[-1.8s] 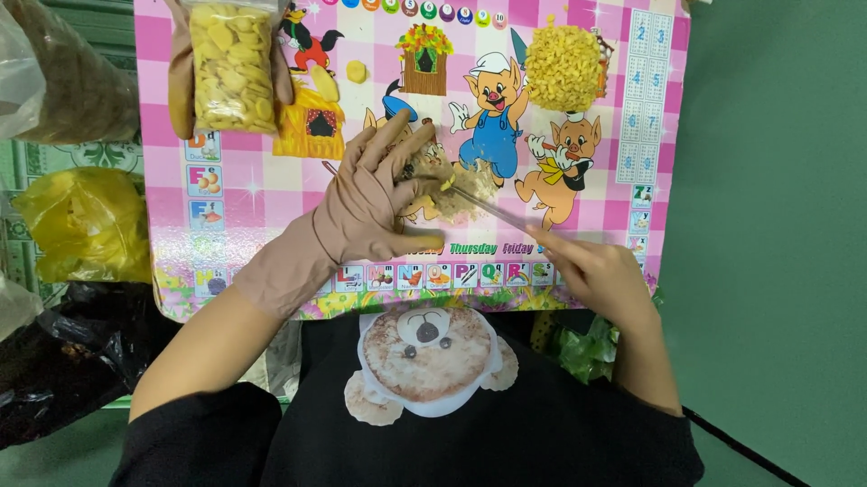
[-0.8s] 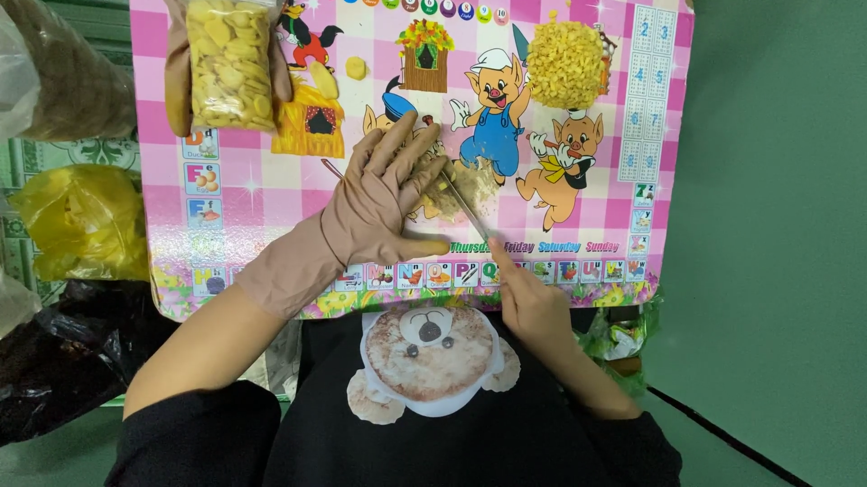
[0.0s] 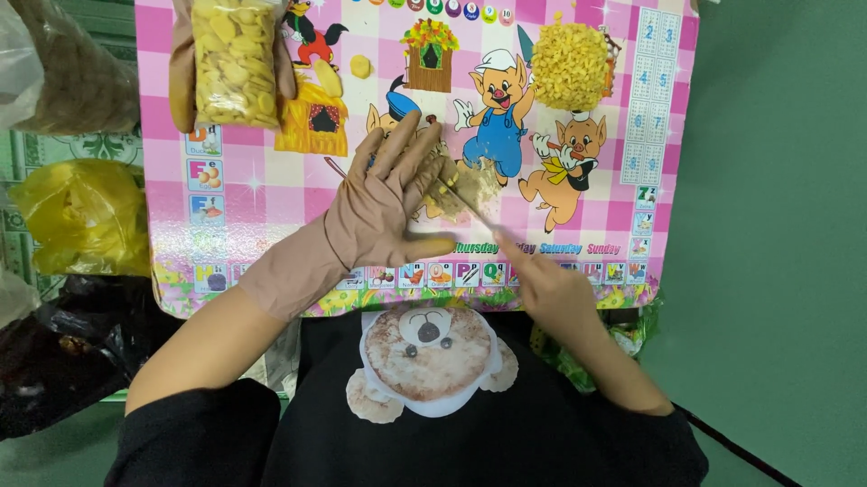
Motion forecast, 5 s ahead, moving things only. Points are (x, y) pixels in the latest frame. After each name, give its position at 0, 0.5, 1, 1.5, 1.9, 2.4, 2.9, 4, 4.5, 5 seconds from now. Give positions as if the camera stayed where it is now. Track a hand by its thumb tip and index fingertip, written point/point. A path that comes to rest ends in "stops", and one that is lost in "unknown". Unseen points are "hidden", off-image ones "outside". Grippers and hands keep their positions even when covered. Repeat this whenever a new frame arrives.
knife with orange handle: (488, 225) (503, 220) (494, 234) (493, 230) (494, 229) (489, 239) (515, 222) (658, 49) (628, 19) (667, 11)
small bunch of diced ginger bits: (447, 185) (447, 185) (444, 185) (445, 188) (444, 189) (437, 206) (465, 177) hidden hidden hidden
left hand: (455, 255)/(445, 154) (454, 236)/(445, 136) (437, 200)/(441, 130) (435, 205)/(442, 130) (438, 207)/(441, 129) (441, 222)/(447, 139) (446, 203)/(448, 140) (436, 200)/(443, 142) (436, 200)/(442, 143) (442, 223)/(445, 143)
right hand: (521, 267)/(501, 231) (528, 266)/(512, 236) (524, 266)/(507, 233) (526, 264)/(504, 230) (529, 262)/(507, 230) (534, 258)/(507, 235) (551, 243)/(528, 215) (671, 67)/(669, 54) (675, 21)/(662, 7) (707, 33)/(692, 13)

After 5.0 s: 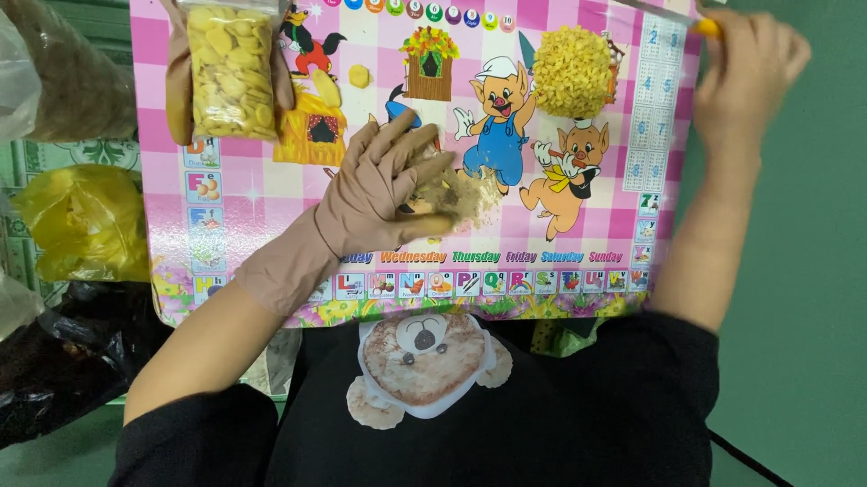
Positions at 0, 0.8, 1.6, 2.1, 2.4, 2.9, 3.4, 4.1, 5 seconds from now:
knife with orange handle: (680, 19) (505, 222) (507, 228) (505, 225) (505, 225) (505, 225) (536, 205) (623, 136) (611, 133)
left hand: (446, 235)/(450, 155) (448, 218)/(435, 128) (431, 194)/(438, 154) (399, 223)/(445, 185) (401, 231)/(432, 181) (414, 251)/(442, 184) (411, 236)/(433, 150) (423, 229)/(428, 148) (424, 229)/(429, 148)
right hand: (720, 42)/(705, 22) (540, 229)/(521, 208) (544, 235)/(527, 215) (541, 234)/(523, 211) (540, 235)/(523, 212) (538, 235)/(521, 214) (570, 216)/(557, 199) (632, 173)/(637, 138) (631, 164)/(604, 150)

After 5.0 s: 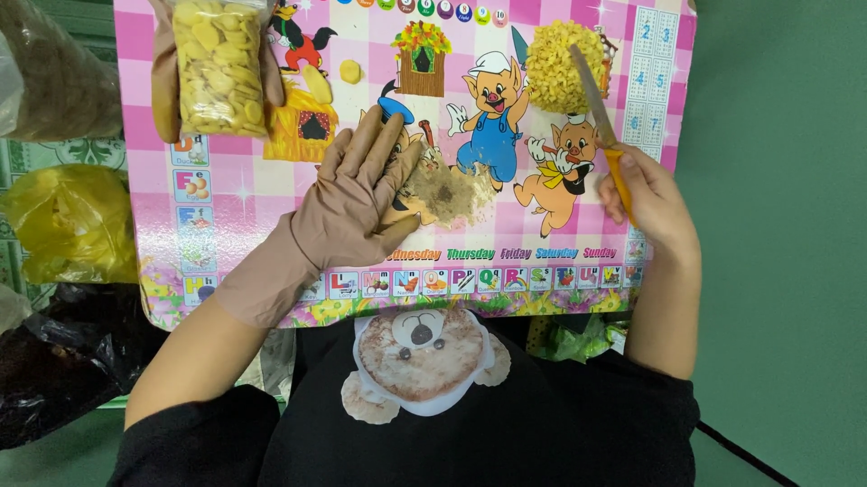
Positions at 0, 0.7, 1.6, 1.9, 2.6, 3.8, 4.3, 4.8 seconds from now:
knife with orange handle: (603, 124) (544, 141) (568, 115) (579, 115) (513, 139) (519, 104) (519, 117) (495, 101)
left hand: (415, 222)/(419, 140) (415, 221)/(419, 141) (414, 220)/(418, 140) (416, 219)/(421, 140) (393, 168)/(382, 95) (427, 175)/(429, 164) (441, 178)/(435, 162) (447, 184)/(439, 161)
right hand: (623, 156)/(596, 142) (571, 178)/(578, 178) (605, 119)/(618, 122) (610, 126)/(618, 122) (546, 162)/(553, 155) (524, 140)/(540, 140) (542, 139)/(548, 135) (534, 97)/(535, 78)

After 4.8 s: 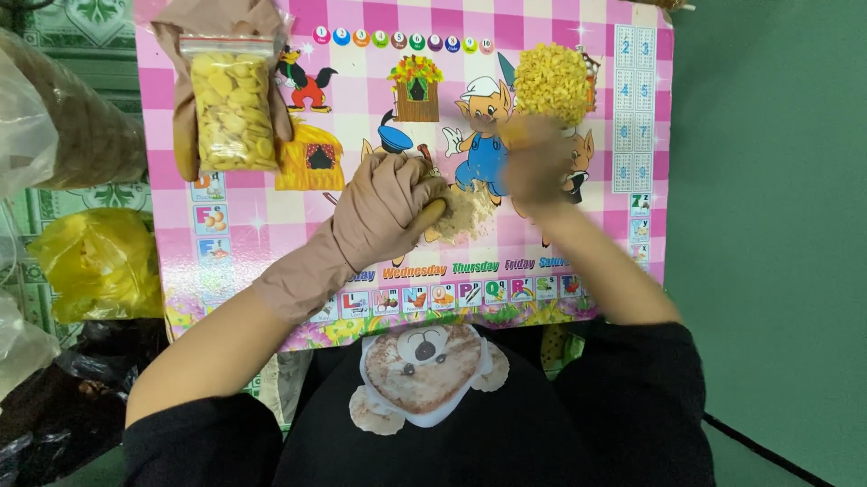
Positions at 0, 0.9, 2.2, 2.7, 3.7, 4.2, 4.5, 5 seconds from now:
knife with orange handle: (485, 129) (508, 164) (502, 148) (440, 168) (450, 157) (439, 112) (466, 149) (470, 136)
left hand: (446, 206)/(437, 186) (442, 205)/(429, 184) (443, 203)/(431, 186) (434, 198)/(431, 186) (432, 196)/(425, 186) stops
right hand: (520, 123)/(519, 106) (523, 188)/(517, 164) (516, 166)/(504, 144) (482, 161)/(471, 151) (484, 166)/(468, 149) (478, 124)/(473, 107) (518, 153)/(488, 144) (494, 159)/(493, 138)

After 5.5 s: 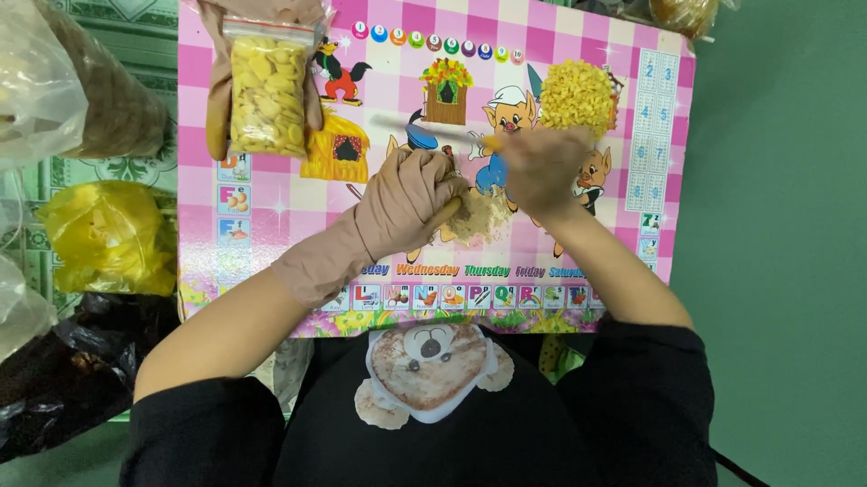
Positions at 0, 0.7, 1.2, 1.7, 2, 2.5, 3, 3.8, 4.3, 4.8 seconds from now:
knife with orange handle: (463, 137) (497, 159) (497, 151) (496, 147) (471, 142) (496, 153) (505, 144) (511, 143) (492, 234) (499, 231)
round ginger slice: hidden hidden hidden hidden hidden hidden hidden (496, 245) (485, 212) (497, 218)
left hand: (462, 199)/(455, 189) (467, 203)/(458, 195) (469, 200)/(462, 191) (463, 205)/(448, 195) (468, 205)/(447, 195) (463, 213)/(446, 194) (488, 205)/(447, 198) (501, 259)/(512, 235) (480, 234)/(494, 187) (484, 258)/(500, 198)
right hand: (537, 127)/(517, 115) (536, 174)/(521, 162) (529, 174)/(525, 156) (535, 157)/(524, 143) (531, 143)/(499, 136) (529, 166)/(521, 154) (536, 154)/(530, 137) (545, 171)/(533, 148) (516, 249)/(522, 237) (521, 245)/(528, 234)

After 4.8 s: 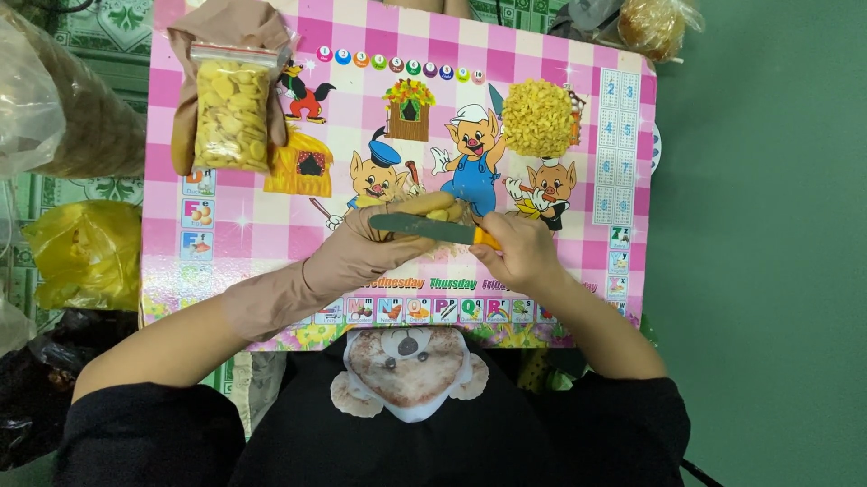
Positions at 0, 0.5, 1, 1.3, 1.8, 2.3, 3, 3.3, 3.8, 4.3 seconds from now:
knife with orange handle: (452, 233) (451, 235) (456, 242) (451, 251) (449, 258) (450, 258) (441, 265) (448, 257) (446, 264) (443, 265)
round ginger slice: (438, 215) (424, 219) (424, 227) (432, 232) (435, 239) (438, 238) (432, 253) (436, 237) (434, 243) (437, 246)
left hand: (426, 253)/(441, 196) (426, 231)/(427, 191) (421, 231)/(432, 214) (422, 230)/(435, 218) (424, 240)/(441, 222) (420, 247)/(440, 217) (420, 247)/(437, 221) (420, 233)/(437, 216) (427, 240)/(441, 221) (433, 239)/(445, 220)
right hand: (471, 245)/(483, 236) (470, 246)/(485, 235) (474, 254)/(484, 235) (470, 265)/(481, 243) (466, 271)/(477, 247) (469, 271)/(480, 248) (460, 279)/(474, 250) (466, 273)/(479, 247) (465, 278)/(478, 251) (463, 281)/(474, 252)

